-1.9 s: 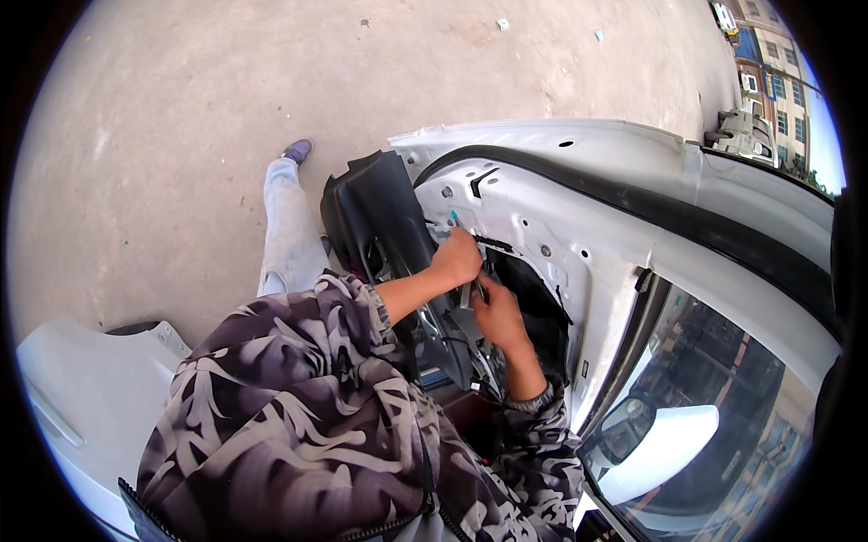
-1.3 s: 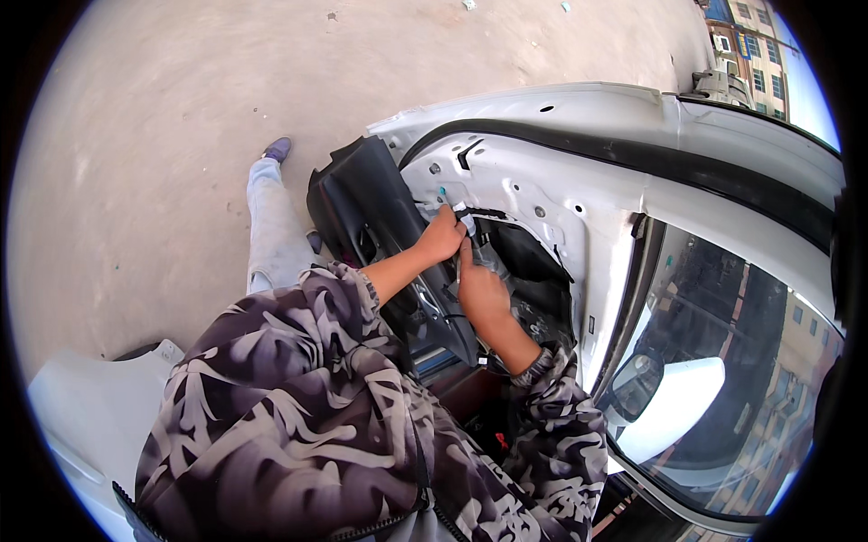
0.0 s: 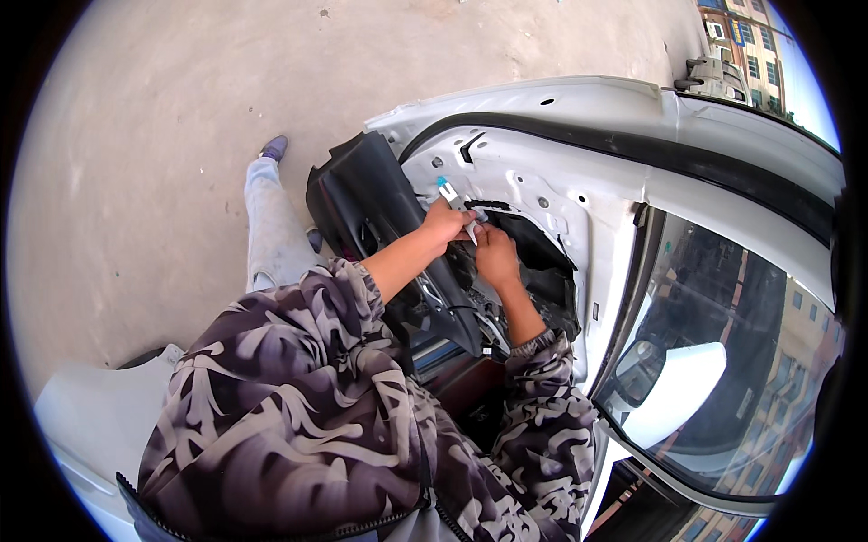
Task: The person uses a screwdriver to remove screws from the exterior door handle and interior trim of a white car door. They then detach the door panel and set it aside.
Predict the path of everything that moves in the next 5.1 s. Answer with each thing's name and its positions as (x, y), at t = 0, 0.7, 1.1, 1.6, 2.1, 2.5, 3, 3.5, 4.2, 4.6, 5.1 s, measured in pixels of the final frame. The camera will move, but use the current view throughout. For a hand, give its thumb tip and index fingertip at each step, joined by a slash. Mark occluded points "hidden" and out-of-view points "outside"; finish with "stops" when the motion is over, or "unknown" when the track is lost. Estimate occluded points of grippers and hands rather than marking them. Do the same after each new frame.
flat metal pry tool: (460, 213) (351, 232) (359, 303) (359, 326) (480, 327) (492, 299) (479, 298) (464, 287) (464, 253) (487, 244) (486, 248)
black plastic door liner sheet: (540, 278) (540, 278) (540, 278) (540, 278) (504, 284) (492, 268) (487, 261) (499, 263) (514, 277) (511, 277) (505, 271)
small blue trim clip: (441, 180) (333, 192) hidden hidden hidden hidden hidden hidden hidden hidden hidden
left hand: (470, 207)/(467, 204) (341, 194)/(323, 201) (209, 160)/(210, 161) (299, 164)/(296, 159) (446, 186)/(445, 192) (451, 201)/(452, 195) (447, 198)/(446, 200) (478, 177)/(482, 184) (511, 180)/(482, 204) (508, 182)/(501, 196) (517, 214)/(515, 227)
right hand: (474, 225)/(475, 227) (365, 259)/(367, 271) (362, 317)/(363, 316) (353, 335)/(349, 336) (469, 319)/(474, 307) (487, 284)/(491, 275) (475, 285)/(467, 291) (472, 276)/(471, 266) (505, 248)/(491, 246) (502, 244)/(496, 238) (523, 249)/(529, 230)

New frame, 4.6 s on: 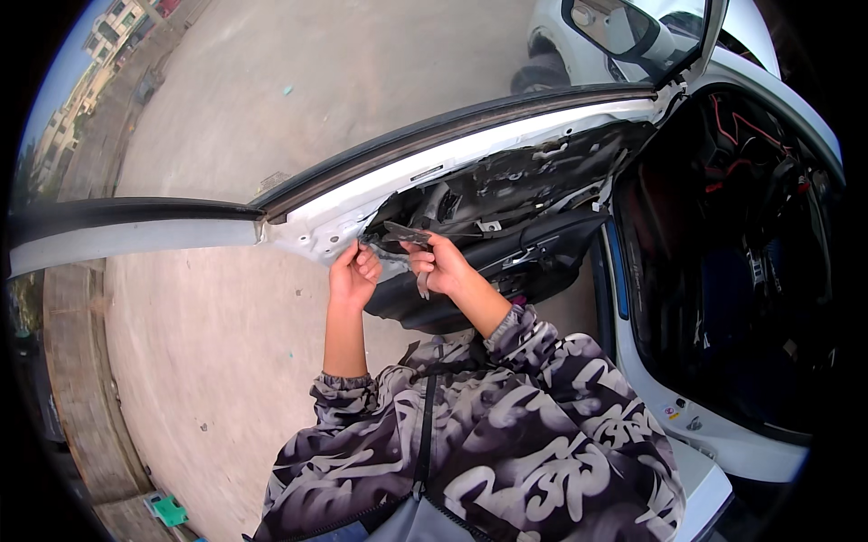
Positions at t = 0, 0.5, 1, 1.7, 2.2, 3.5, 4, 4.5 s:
flat metal pry tool: (414, 247) (412, 251) (446, 253) (525, 316) (568, 322) (721, 326) (712, 330) (717, 323)
left hand: (350, 236)/(360, 244) (363, 240)/(381, 235) (405, 242)/(416, 239) (417, 242)/(429, 238) (399, 252)/(408, 242) (503, 390)/(504, 387) (507, 392)/(510, 391) (503, 368)/(506, 368)
right hand: (417, 229)/(409, 237) (417, 213)/(403, 203) (427, 261)/(422, 259) (514, 315)/(510, 313) (556, 322)/(555, 324) (719, 318)/(716, 315) (711, 328)/(706, 322) (711, 331)/(707, 325)

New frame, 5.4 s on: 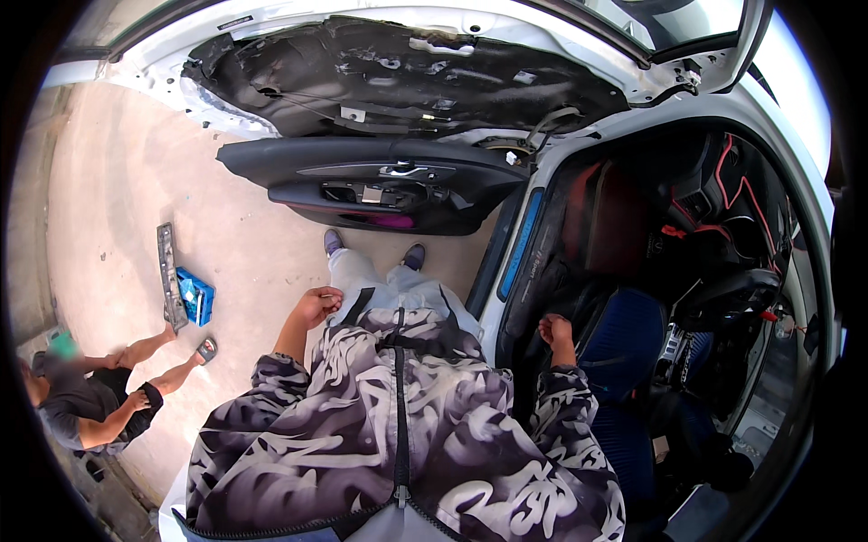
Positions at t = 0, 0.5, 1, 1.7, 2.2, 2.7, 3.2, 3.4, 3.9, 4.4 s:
black door trim panel: (376, 183) (375, 177) (354, 189) (361, 247) (363, 254) (348, 281) (318, 295) (310, 288) (301, 279) (368, 282)
left hand: (335, 297)/(340, 292) (296, 337)/(298, 343) (280, 352)/(282, 359) (333, 275)/(331, 261) (340, 298)/(337, 287) (306, 351)/(294, 336) (314, 366)/(302, 353) (313, 362)/(301, 350) (322, 352)/(308, 343) (313, 346)/(299, 339)
right hand: (550, 316)/(545, 315) (445, 181)/(449, 171) (437, 176)/(438, 160) (434, 276)/(433, 263) (423, 288)/(424, 277) (413, 320)/(424, 319) (356, 266)/(356, 266) (372, 273)/(374, 268) (416, 316)/(417, 306) (472, 311)/(469, 291)

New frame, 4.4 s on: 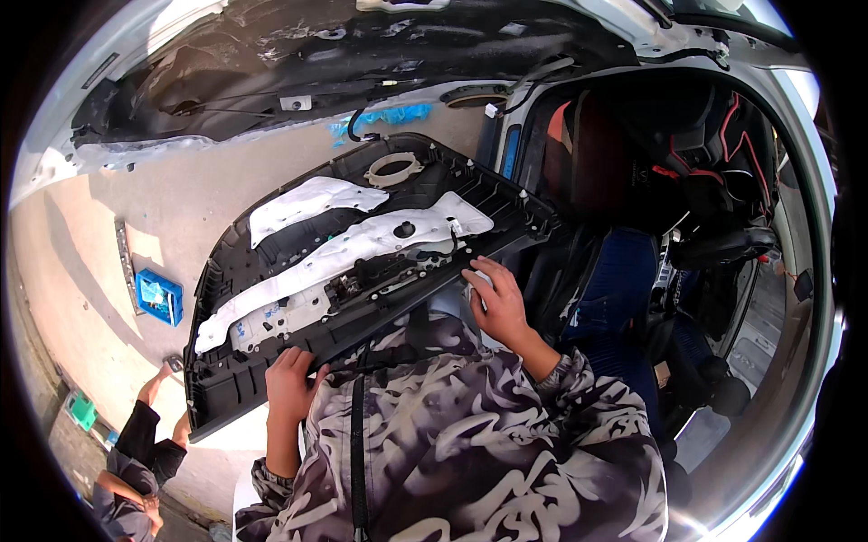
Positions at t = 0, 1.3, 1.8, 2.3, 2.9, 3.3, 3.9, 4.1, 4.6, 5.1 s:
black door trim panel: (355, 268) (369, 254) (324, 267) (315, 268) (365, 206) (329, 214) (350, 214) (329, 242) (313, 254) (305, 261)
left hand: (325, 369)/(309, 366) (308, 360)/(291, 350) (332, 338)/(317, 330) (344, 314)/(330, 308) (289, 314)/(280, 310) (285, 315)/(280, 313) (298, 319)/(287, 309) (305, 320)/(297, 306) (302, 314)/(299, 304) (292, 318)/(295, 308)
right hand: (476, 291)/(471, 275) (555, 316)/(558, 317) (575, 315)/(582, 312) (592, 323)/(589, 323) (585, 342)/(585, 341) (587, 336)/(593, 339) (603, 294)/(595, 295) (559, 268)/(552, 265) (441, 258)/(437, 253) (365, 262)/(367, 259)

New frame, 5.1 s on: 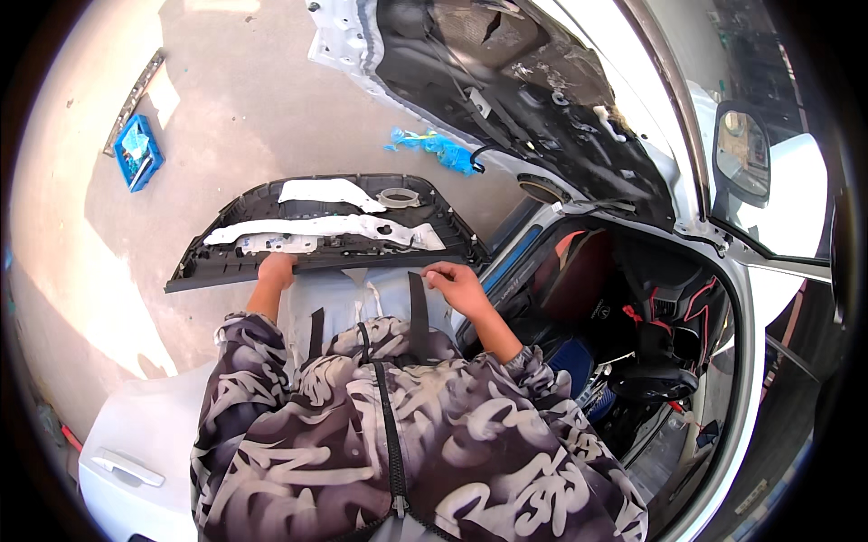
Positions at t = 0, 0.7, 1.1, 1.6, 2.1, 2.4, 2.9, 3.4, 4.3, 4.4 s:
black door trim panel: (330, 233) (282, 250) (301, 258) (280, 259) (252, 256) (252, 252) (257, 252) (258, 251) (251, 250) (251, 250)
left hand: (286, 274)/(292, 267) (348, 283)/(348, 285) (366, 281)/(368, 274) (334, 263)/(328, 244) (271, 282)/(267, 273) (209, 317)/(206, 331) (220, 318)/(221, 322) stops
right hand: (427, 276)/(424, 273) (234, 230)/(240, 229) (230, 260)/(232, 256) (230, 272)/(232, 267) (238, 275)/(235, 270) (239, 275)/(237, 271) (244, 237)/(246, 240) (255, 230)/(257, 229) stops

